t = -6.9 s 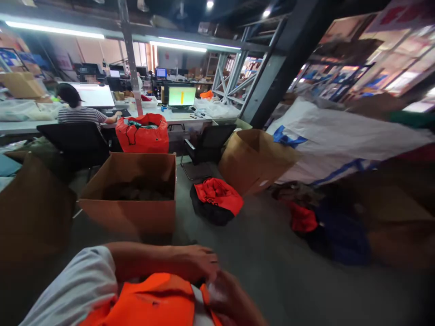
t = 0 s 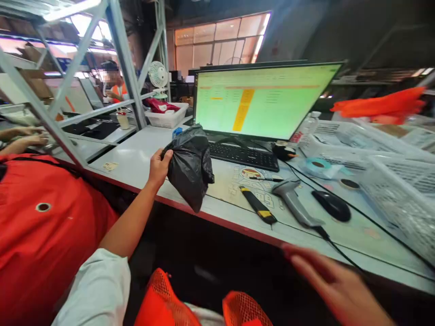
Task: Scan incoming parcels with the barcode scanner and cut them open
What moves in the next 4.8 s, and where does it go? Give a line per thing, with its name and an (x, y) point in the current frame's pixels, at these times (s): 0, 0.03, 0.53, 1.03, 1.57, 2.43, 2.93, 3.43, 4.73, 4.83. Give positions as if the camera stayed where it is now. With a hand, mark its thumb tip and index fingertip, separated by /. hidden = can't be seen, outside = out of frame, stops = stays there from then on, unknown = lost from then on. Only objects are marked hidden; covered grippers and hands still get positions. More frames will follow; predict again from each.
black plastic mailer: (190, 166) (191, 163) (203, 189) (203, 192) (205, 195) (206, 196) (204, 196) (205, 195) (199, 185) (200, 186)
grey barcode scanner: (294, 200) (294, 200) (291, 198) (293, 182) (262, 180) (293, 200) stops
black and yellow utility knife: (258, 206) (258, 206) (258, 206) (258, 206) (258, 206) (258, 206) (258, 206) (258, 206) (222, 185) (217, 186)
left hand: (169, 148)/(166, 158) (174, 148)/(170, 158) (231, 230)/(232, 217) (221, 215)/(224, 202) (211, 193)/(210, 187) (210, 197)/(206, 179) (209, 195)/(205, 178) (210, 205)/(207, 181) (184, 179)/(186, 180) (184, 178)/(187, 177)
right hand: (297, 246)/(288, 240) (297, 246)/(288, 240) (282, 206)/(297, 201) (283, 189)/(289, 190) (261, 196)/(257, 192) (287, 173)/(301, 170) (255, 166)/(257, 165) (246, 179)/(244, 173) (221, 187)/(213, 182) (216, 190)/(209, 185)

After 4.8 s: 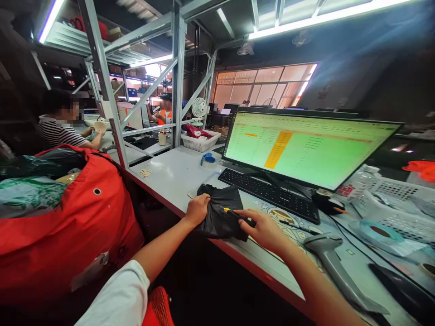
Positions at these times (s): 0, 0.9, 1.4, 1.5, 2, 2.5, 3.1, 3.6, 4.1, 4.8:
black plastic mailer: (222, 212) (221, 220) (210, 210) (208, 208) (207, 217) (207, 229) hidden hidden hidden hidden
black and yellow utility knife: (241, 216) (276, 245) stops
cream and white soft packet: hidden hidden (209, 207) (209, 207) (210, 209) (207, 216) (215, 212) (221, 209) (238, 210) (219, 208)
left hand: (208, 199)/(210, 199) (219, 204)/(219, 205) (200, 182)/(201, 183) (197, 181)/(199, 182) (205, 194)/(208, 191) (213, 223)/(212, 206) unknown
right hand: (239, 219)/(232, 213) (221, 217)/(218, 209) (211, 222)/(211, 227) (210, 225)/(210, 231) (216, 223)/(217, 234) (222, 198)/(220, 200) unknown

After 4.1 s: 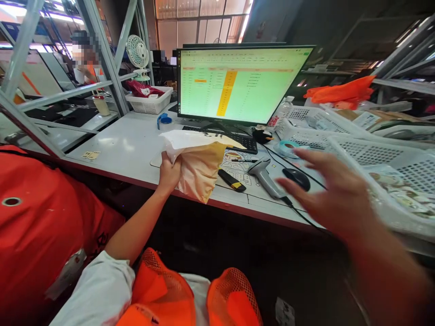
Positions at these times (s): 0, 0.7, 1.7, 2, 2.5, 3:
grey barcode scanner: (266, 178) (266, 178) (228, 157) (259, 163) hidden hidden
cream and white soft packet: (197, 163) (182, 167) (179, 171) (180, 174) (184, 175) (184, 175)
left hand: (178, 156)/(173, 155) (204, 176)/(204, 166) (211, 188)/(212, 177) (211, 188)/(211, 177) (166, 165)/(155, 156) (161, 171)/(154, 168)

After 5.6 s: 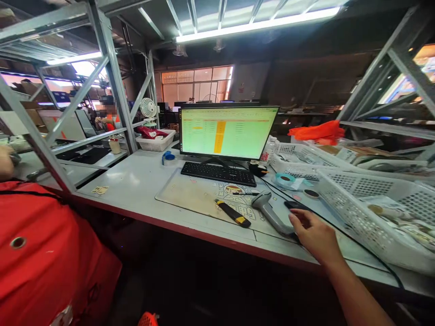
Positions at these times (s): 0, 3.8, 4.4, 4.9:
black and yellow utility knife: (233, 214) (250, 200) (183, 194) (245, 201)
white and green printed mailer: hidden (183, 191) (183, 209) (195, 202)
right hand: (289, 215)/(288, 212) (254, 201)/(247, 197) (181, 193)/(185, 198) (242, 201)/(244, 201)

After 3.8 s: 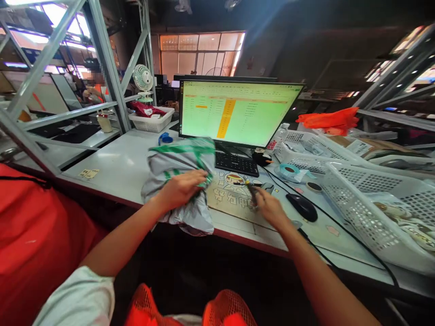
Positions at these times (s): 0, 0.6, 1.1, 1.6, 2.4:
black and yellow utility knife: (254, 194) (182, 187) (248, 193) (256, 212) (256, 212)
white and green printed mailer: (181, 181) (180, 199) (194, 193) (192, 201) (195, 209)
left hand: (200, 190)/(206, 186) (205, 231)/(213, 225) (212, 230)/(216, 226) (190, 173)/(188, 171) (179, 168)/(174, 169)
right hand: (257, 193)/(249, 187) (178, 182)/(182, 187) (243, 191)/(245, 191) (200, 190)/(198, 181) (208, 220)/(204, 219)

